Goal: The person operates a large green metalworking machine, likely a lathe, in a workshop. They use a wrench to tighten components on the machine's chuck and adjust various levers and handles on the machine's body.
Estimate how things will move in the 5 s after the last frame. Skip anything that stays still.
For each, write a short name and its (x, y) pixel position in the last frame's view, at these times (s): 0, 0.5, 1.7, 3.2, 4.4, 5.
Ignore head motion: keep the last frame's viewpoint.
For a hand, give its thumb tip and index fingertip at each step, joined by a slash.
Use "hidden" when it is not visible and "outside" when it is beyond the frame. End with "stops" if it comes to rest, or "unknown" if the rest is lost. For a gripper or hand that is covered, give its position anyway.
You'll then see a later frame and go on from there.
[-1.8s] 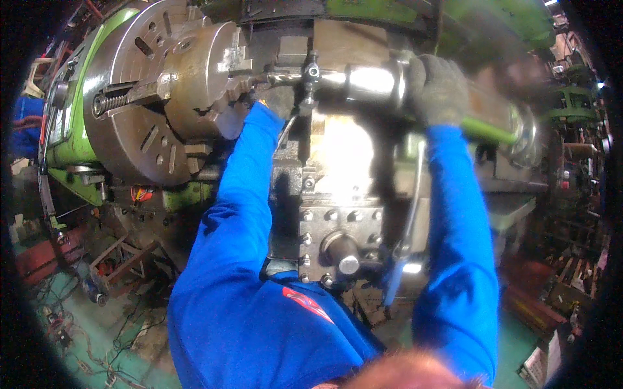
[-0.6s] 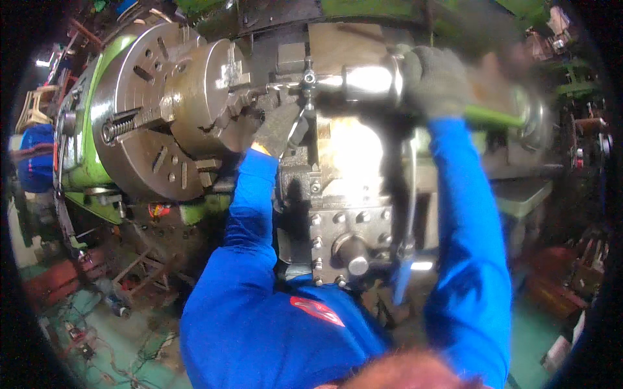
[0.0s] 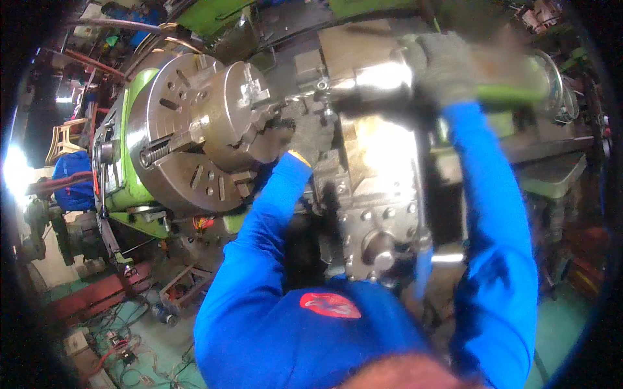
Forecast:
L-shaped metal hex wrench: hidden hidden hidden hidden (289, 280) (502, 210)
left hand: (323, 124)/(328, 125) (329, 142)/(328, 144) (304, 136)/(304, 123) (316, 129)/(316, 122) (334, 304)/(343, 292) (481, 244)/(475, 237)
right hand: (410, 43)/(420, 45) (413, 46)/(423, 46) (407, 45)/(413, 51) (391, 41)/(406, 37) (417, 35)/(410, 23) (494, 242)/(490, 230)

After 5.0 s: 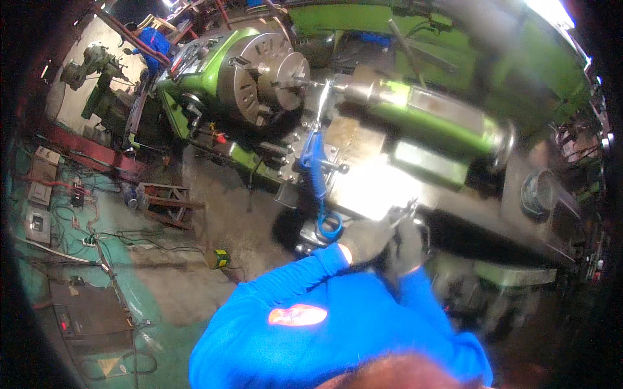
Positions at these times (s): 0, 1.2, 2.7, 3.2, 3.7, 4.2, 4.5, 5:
L-shaped metal hex wrench: (414, 212) (249, 219) (302, 138) (354, 123) (361, 121) (359, 116) (348, 111) (361, 119)
left hand: (387, 234)/(386, 229) (239, 228)/(243, 213) (225, 70)/(224, 61) (221, 70)/(220, 64) stops
right hand: (395, 229)/(396, 220) (250, 228)/(253, 223) (282, 137)/(293, 135) (332, 117)/(334, 115) (351, 113)/(355, 112) (348, 104)/(352, 101) (337, 97)/(350, 101) (360, 112)/(361, 105)

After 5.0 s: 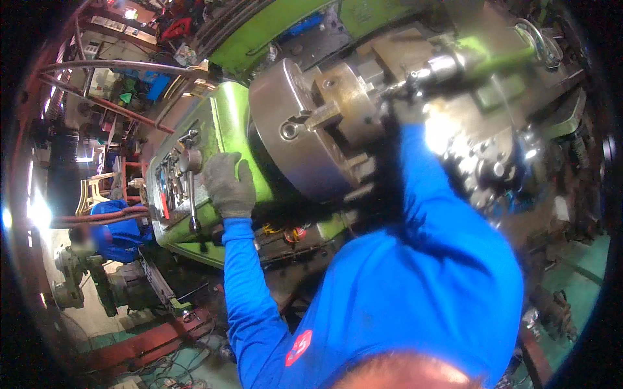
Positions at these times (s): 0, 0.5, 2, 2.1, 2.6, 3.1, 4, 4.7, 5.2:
L-shaped metal hex wrench: (420, 95) (437, 103) (444, 100) (436, 99) (422, 95) (429, 98) (429, 102) (427, 101) (431, 94)
left hand: (244, 164)/(236, 157) (244, 163)/(237, 156) (245, 158)/(239, 152) (243, 163)/(237, 156) (244, 161)/(238, 155) (246, 157)/(240, 151) (244, 162)/(237, 157) (245, 158)/(240, 157) (250, 152)/(245, 157)
right hand: (412, 89)/(409, 82) (408, 91)/(404, 84) (404, 88)/(405, 80) (399, 93)/(398, 85) (405, 90)/(403, 86) (405, 94)/(407, 90) (424, 93)/(422, 87) (419, 93)/(417, 90) (411, 90)/(421, 94)

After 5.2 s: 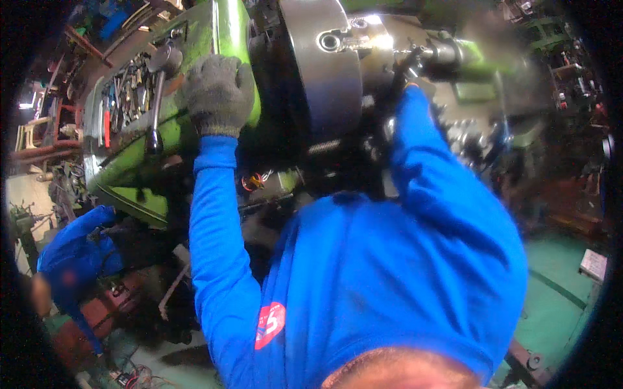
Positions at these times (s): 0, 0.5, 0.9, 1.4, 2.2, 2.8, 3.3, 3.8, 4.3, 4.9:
L-shaped metal hex wrench: (413, 73) hidden hidden hidden hidden hidden hidden (414, 100) (424, 53) (437, 54)
left hand: (245, 67)/(235, 72) (255, 63)/(245, 67) (250, 57)/(239, 63) (252, 58)/(241, 67) (258, 63)/(245, 65) (253, 62)/(243, 67) (254, 66)/(245, 70) (251, 64)/(242, 70) (242, 64)/(234, 70) (255, 57)/(244, 62)
right hand: (398, 63)/(402, 71) (402, 64)/(411, 74) (413, 67)/(423, 79) (412, 68)/(423, 82) (418, 74)/(428, 84) (395, 72)/(407, 80) (390, 83)/(399, 87) (387, 93)/(391, 93) (431, 55)/(433, 54) (439, 58)/(441, 51)

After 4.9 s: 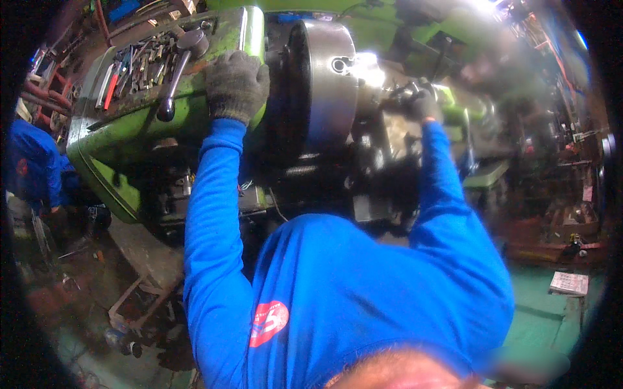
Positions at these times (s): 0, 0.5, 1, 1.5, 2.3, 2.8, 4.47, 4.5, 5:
L-shaped metal hex wrench: (409, 95) (413, 92) (403, 93) (405, 95) (405, 93) (419, 84) (402, 81) stops
left hand: (264, 68)/(252, 70) (260, 68)/(250, 72) (256, 69)/(246, 73) (256, 68)/(246, 74) (263, 67)/(252, 71) (254, 73)/(246, 67) (233, 69)/(225, 58) (232, 68)/(225, 57) (229, 66)/(220, 56)
right hand: (410, 99)/(413, 93) (416, 96)/(414, 87) (407, 95)/(408, 90) (406, 99)/(409, 93) (408, 97)/(414, 91) (408, 85)/(409, 88) (413, 92)/(413, 86) stops

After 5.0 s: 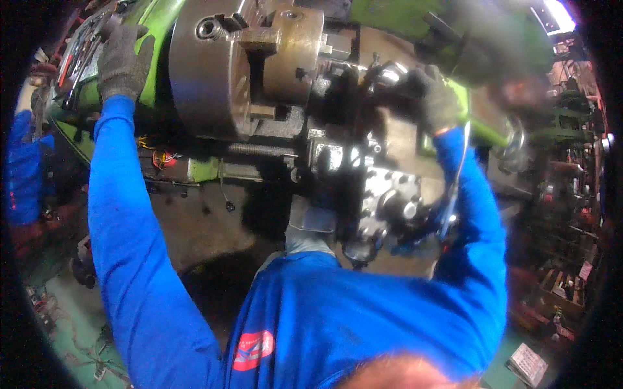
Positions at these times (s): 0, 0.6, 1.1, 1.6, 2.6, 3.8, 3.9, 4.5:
L-shaped metal hex wrench: (397, 67) (400, 69) (410, 71) (409, 63) (376, 63) (388, 28) (389, 32) (386, 47)
left hand: (146, 36)/(139, 28) (142, 40)/(133, 31) (144, 39)/(137, 33) (148, 38)/(140, 25) (138, 44)/(130, 38) stops
right hand: (406, 88)/(411, 82) (403, 88)/(409, 81) (416, 87)/(420, 84) (415, 62)/(412, 51) (391, 73)/(395, 65) (407, 45)/(403, 36) (406, 42)/(406, 37) (394, 42)/(400, 43)

